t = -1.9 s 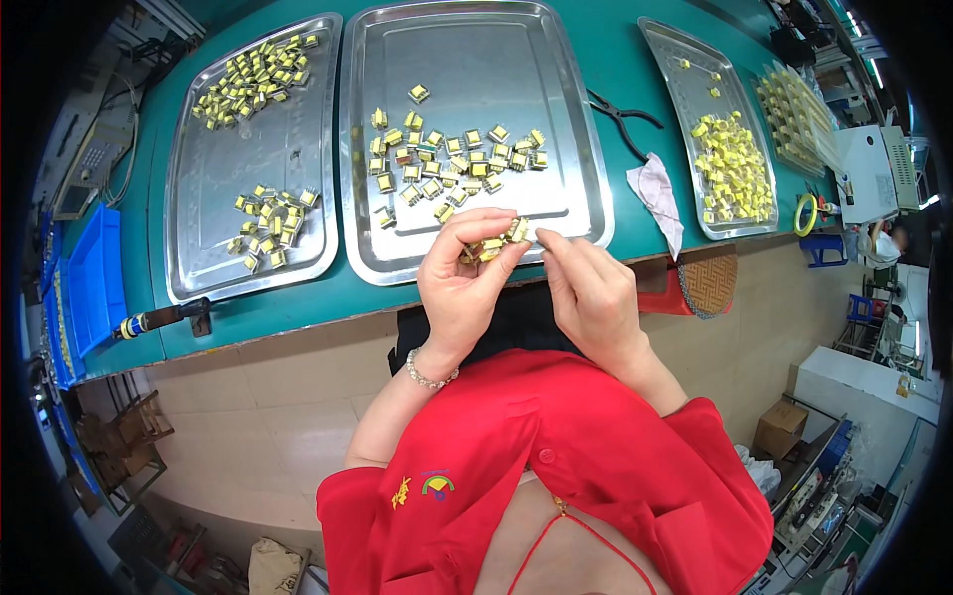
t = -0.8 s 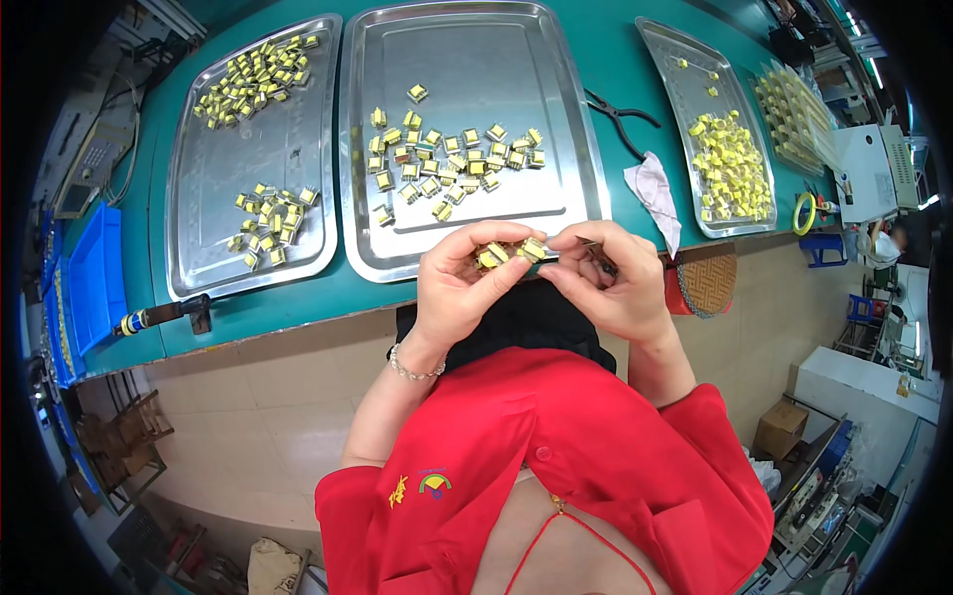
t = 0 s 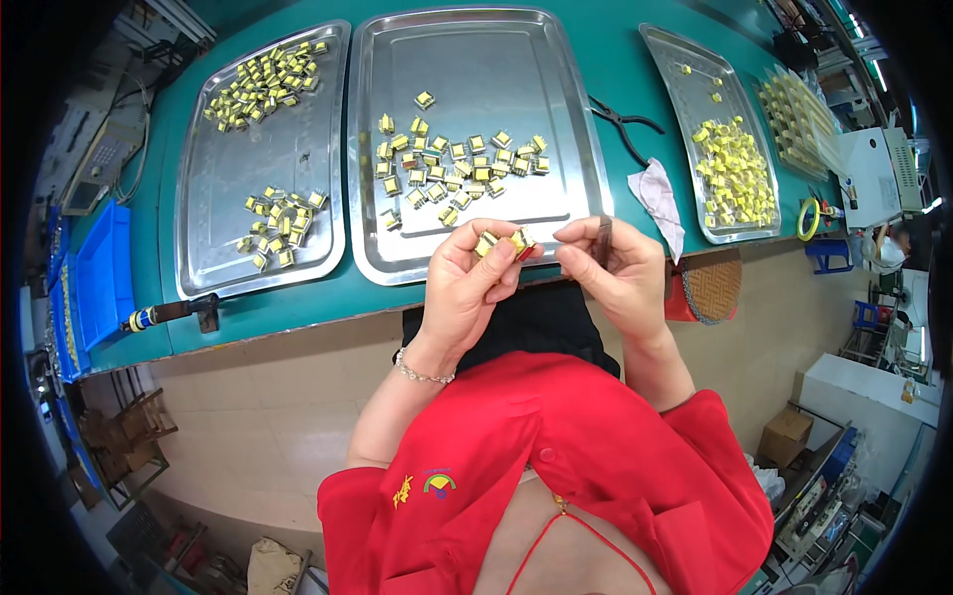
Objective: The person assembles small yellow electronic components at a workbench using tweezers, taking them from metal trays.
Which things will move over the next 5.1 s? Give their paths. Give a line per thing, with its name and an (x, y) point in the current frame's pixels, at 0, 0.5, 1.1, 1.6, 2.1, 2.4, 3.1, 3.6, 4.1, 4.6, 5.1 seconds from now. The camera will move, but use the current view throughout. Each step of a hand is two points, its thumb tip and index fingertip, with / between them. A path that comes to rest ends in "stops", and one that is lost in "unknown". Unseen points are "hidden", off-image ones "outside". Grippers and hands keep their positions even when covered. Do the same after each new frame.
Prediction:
dark metal tweezers: (603, 244) (582, 240) (584, 234) (516, 242) (515, 244) (517, 231) hidden hidden (545, 213) (567, 227) (552, 246)
handful of small yellow components: (502, 245) (503, 247) (451, 235) (461, 249) (469, 251) (472, 248) (472, 252) (470, 248) (466, 250) (476, 248) (485, 256)
left hand: (504, 243)/(516, 231) (504, 237)/(517, 235) (445, 216)/(464, 221) (444, 228)/(468, 238) (456, 230)/(476, 240) (463, 230)/(483, 237) (468, 231)/(484, 241) (463, 231)/(479, 237) (463, 231)/(479, 241) (466, 230)/(487, 235) (478, 241)/(497, 225)
right hand: (557, 255)/(563, 238) (538, 254)/(540, 229) (544, 239)/(544, 221) (522, 246)/(511, 217) (523, 250)/(515, 219) (527, 242)/(519, 212) (535, 248)/(527, 220) (536, 242)/(529, 218) (556, 232)/(549, 204) (530, 252)/(537, 211) (512, 267)/(513, 226)

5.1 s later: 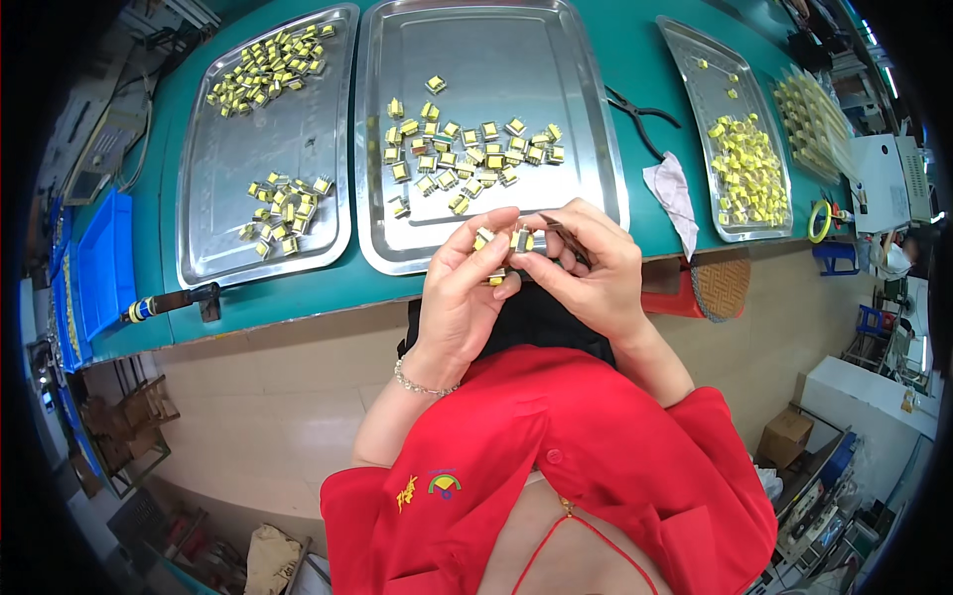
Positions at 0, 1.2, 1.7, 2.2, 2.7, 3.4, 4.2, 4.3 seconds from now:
dark metal tweezers: (569, 239) (551, 242) (550, 250) (544, 248) (555, 231) (579, 231) (572, 246) (572, 246)
left hand: (492, 231)/(511, 215) (520, 252)/(520, 227) (516, 250)/(516, 225) (520, 252)/(523, 227) (526, 255)/(510, 214) (530, 259)/(508, 214) (542, 264)/(532, 219) (543, 264)/(533, 219)
right hand: (526, 259)/(529, 217) (539, 250)/(577, 256) (538, 255)/(577, 260) (560, 240)/(571, 247) (564, 238)/(560, 228) (543, 247)/(534, 212) (563, 228)/(538, 224) (563, 228)/(537, 224)

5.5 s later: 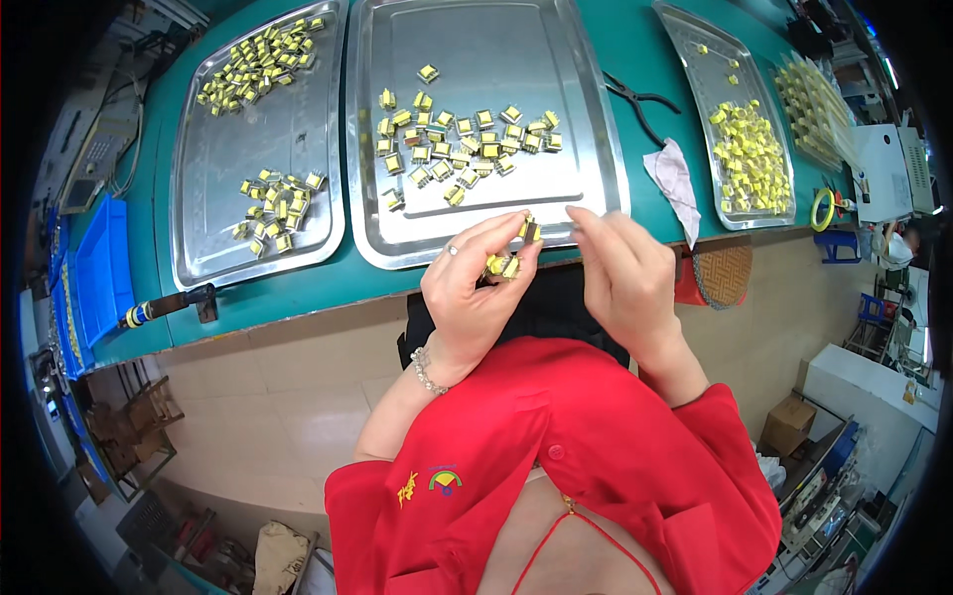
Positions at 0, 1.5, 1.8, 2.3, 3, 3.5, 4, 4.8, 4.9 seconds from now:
dark metal tweezers: (572, 228) (562, 233) (562, 246) (563, 239) (568, 240) (569, 239) (586, 227) (574, 234) (568, 244)
handful of small yellow components: (511, 254) (521, 258) (520, 259) (521, 261) (518, 261) (518, 263) (526, 270) (522, 262) (522, 262)
left hand: (531, 248)/(519, 220) (538, 253)/(528, 225) (538, 253)/(527, 226) (539, 254)/(528, 226) (535, 253)/(524, 225) (537, 252)/(526, 228) stops
right hand: (582, 234)/(576, 211) (578, 244)/(575, 223) (579, 252)/(576, 230) (580, 249)/(577, 228) (580, 246)/(577, 224) (581, 245)/(578, 222) (555, 247)/(553, 223) (578, 243)/(578, 228) (576, 244)/(577, 230)

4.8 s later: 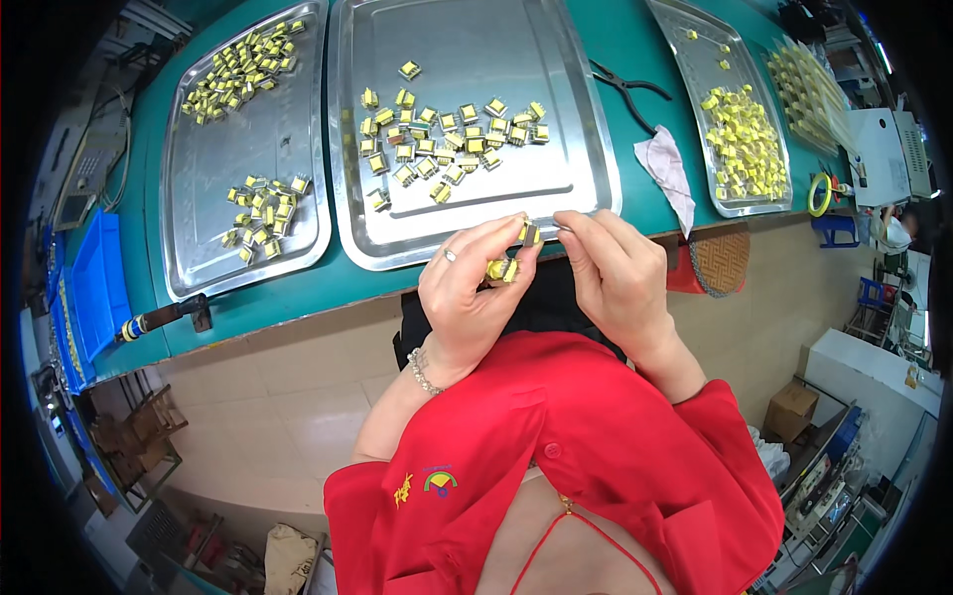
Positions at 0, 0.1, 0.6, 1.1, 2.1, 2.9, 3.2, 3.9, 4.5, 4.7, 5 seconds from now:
dark metal tweezers: (563, 228) (557, 238) (614, 193) (610, 206) (603, 233) (592, 220) (586, 217) (595, 201) (596, 232) (599, 222) (601, 218)
handful of small yellow components: (509, 259) (509, 259) (374, 233) (258, 214) (253, 224) stops
small yellow component: hidden hidden hidden hidden (546, 229) (528, 219) (526, 219) (483, 237) (488, 248) (494, 240) (503, 227)
small yellow component: hidden hidden hidden hidden hidden hidden hidden (549, 191) (550, 218) stops
left hand: (531, 247)/(518, 223) (530, 247)/(518, 223) (396, 222)/(376, 191) (268, 205)/(251, 187) (537, 249)/(525, 212) (507, 211)/(532, 195) (501, 212)/(523, 196) (540, 230)/(519, 183) (546, 236)/(533, 204) (532, 221)/(541, 196) (522, 221)/(540, 199)
right hand: (567, 236)/(567, 221) (565, 237)/(566, 223) (586, 199)/(587, 172) (487, 157)/(481, 131) (566, 236)/(559, 198) (548, 238)/(547, 201) (546, 230)/(545, 199) (567, 185)/(545, 164) (566, 217)/(549, 194) (546, 238)/(549, 198) (548, 242)/(552, 201)

